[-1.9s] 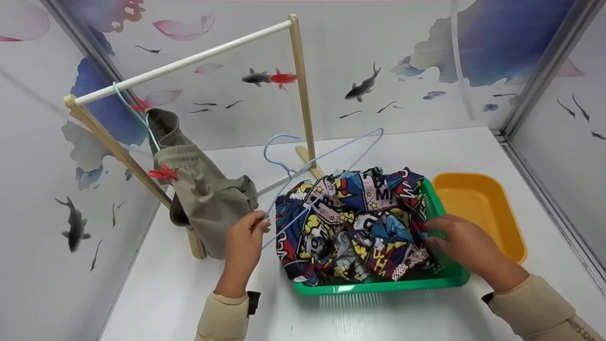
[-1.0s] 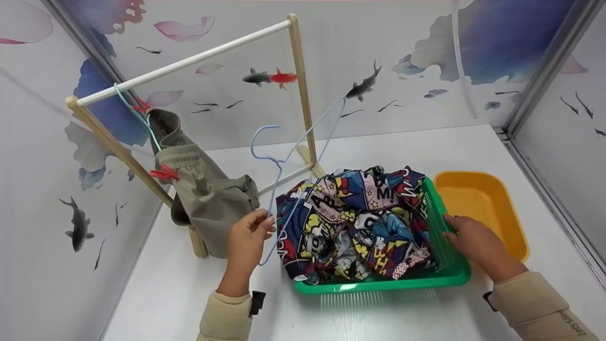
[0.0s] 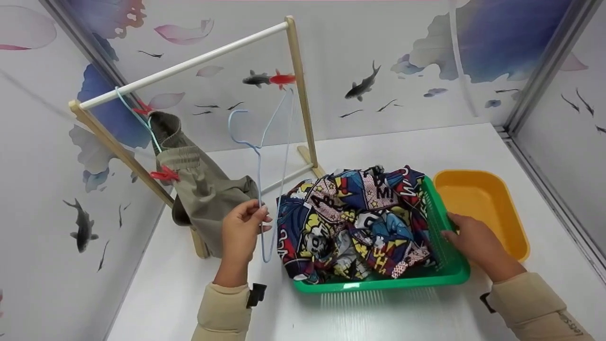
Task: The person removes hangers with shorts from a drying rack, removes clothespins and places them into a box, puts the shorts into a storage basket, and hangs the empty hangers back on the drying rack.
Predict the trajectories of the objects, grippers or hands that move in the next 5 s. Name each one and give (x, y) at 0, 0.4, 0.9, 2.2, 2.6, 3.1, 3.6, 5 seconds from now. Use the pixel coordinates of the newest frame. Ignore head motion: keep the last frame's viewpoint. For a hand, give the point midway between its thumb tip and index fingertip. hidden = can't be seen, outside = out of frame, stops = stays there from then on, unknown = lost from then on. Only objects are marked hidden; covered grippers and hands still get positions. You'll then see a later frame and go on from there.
light blue wire hanger: (272, 161) (265, 152) (267, 143) (265, 118) (264, 112) (264, 103) (264, 101) (263, 108)
left hand: (270, 207) (271, 193) (277, 180) (284, 143) (284, 134) (285, 125) stops

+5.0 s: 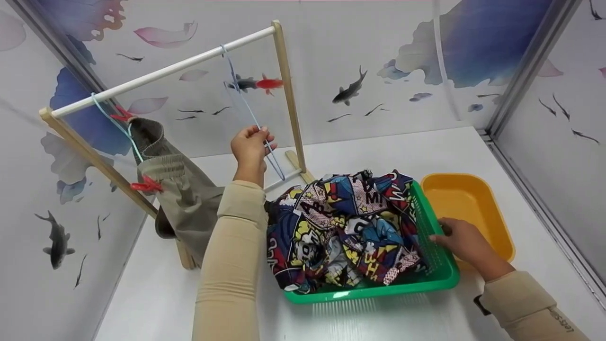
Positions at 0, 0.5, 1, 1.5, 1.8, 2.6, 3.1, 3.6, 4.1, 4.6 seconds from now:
left hand: (270, 130) (273, 129) (270, 129) (269, 135) (271, 138) (259, 174) (276, 215) (280, 222) (288, 224) (291, 221)
right hand: (433, 231) (432, 231) (432, 231) (433, 231) (433, 231) (433, 233) (438, 223) (423, 200) (399, 191) (386, 186)

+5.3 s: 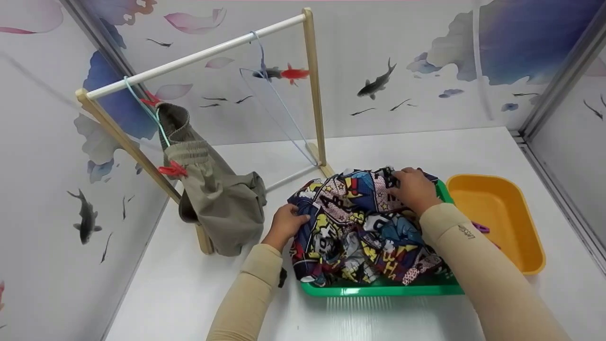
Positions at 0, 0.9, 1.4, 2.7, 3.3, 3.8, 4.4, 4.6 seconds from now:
colorful comic-print shorts: (362, 228) (361, 228) (361, 227) (365, 225) (368, 230) (374, 230) (386, 234) (387, 237)
left hand: (309, 214) (309, 215) (308, 216) (339, 217) (357, 243) (382, 257) (396, 278) (397, 281)
right hand: (395, 184) (401, 183) (400, 187) (406, 213) (413, 245) (431, 252) (450, 260) (452, 259)

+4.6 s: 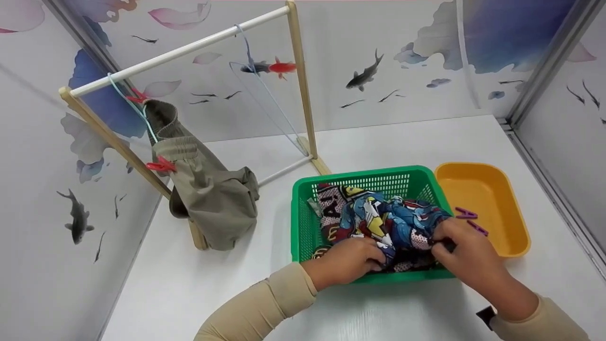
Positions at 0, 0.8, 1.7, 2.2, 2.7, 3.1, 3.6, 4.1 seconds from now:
left hand: (387, 267) (363, 235) (370, 235) (373, 232) (372, 232) (372, 231) (361, 222) (346, 216)
right hand: (439, 244) (418, 238) (401, 246) (399, 245) (399, 244) (401, 240) (409, 227) (429, 224)

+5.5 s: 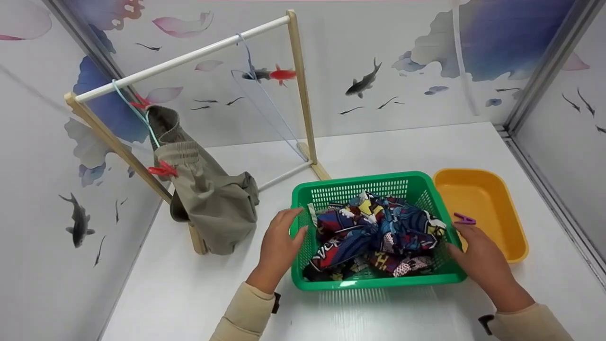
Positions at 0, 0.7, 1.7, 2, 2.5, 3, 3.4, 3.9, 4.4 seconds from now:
left hand: (310, 219) (277, 211) (221, 199) (204, 197) (190, 192) (187, 190) (191, 187) (197, 184) (197, 182)

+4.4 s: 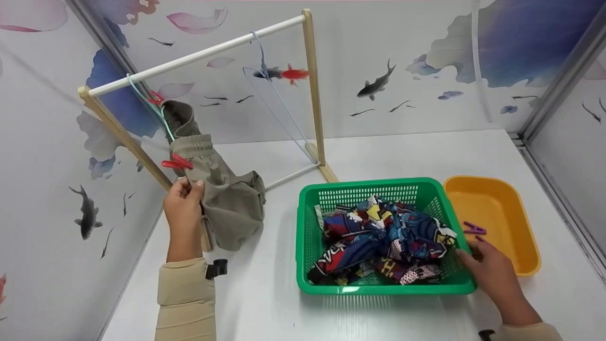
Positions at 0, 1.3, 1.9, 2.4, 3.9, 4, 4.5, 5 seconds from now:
khaki shorts clipped to a teal hanger with red clothespins: (213, 177) (212, 172) (211, 170) (215, 172) (221, 193) (219, 195) (216, 198) (216, 201)
left hand: (205, 180) (206, 182) (208, 184) (211, 192) (202, 227) (199, 229) (187, 237) (173, 248)

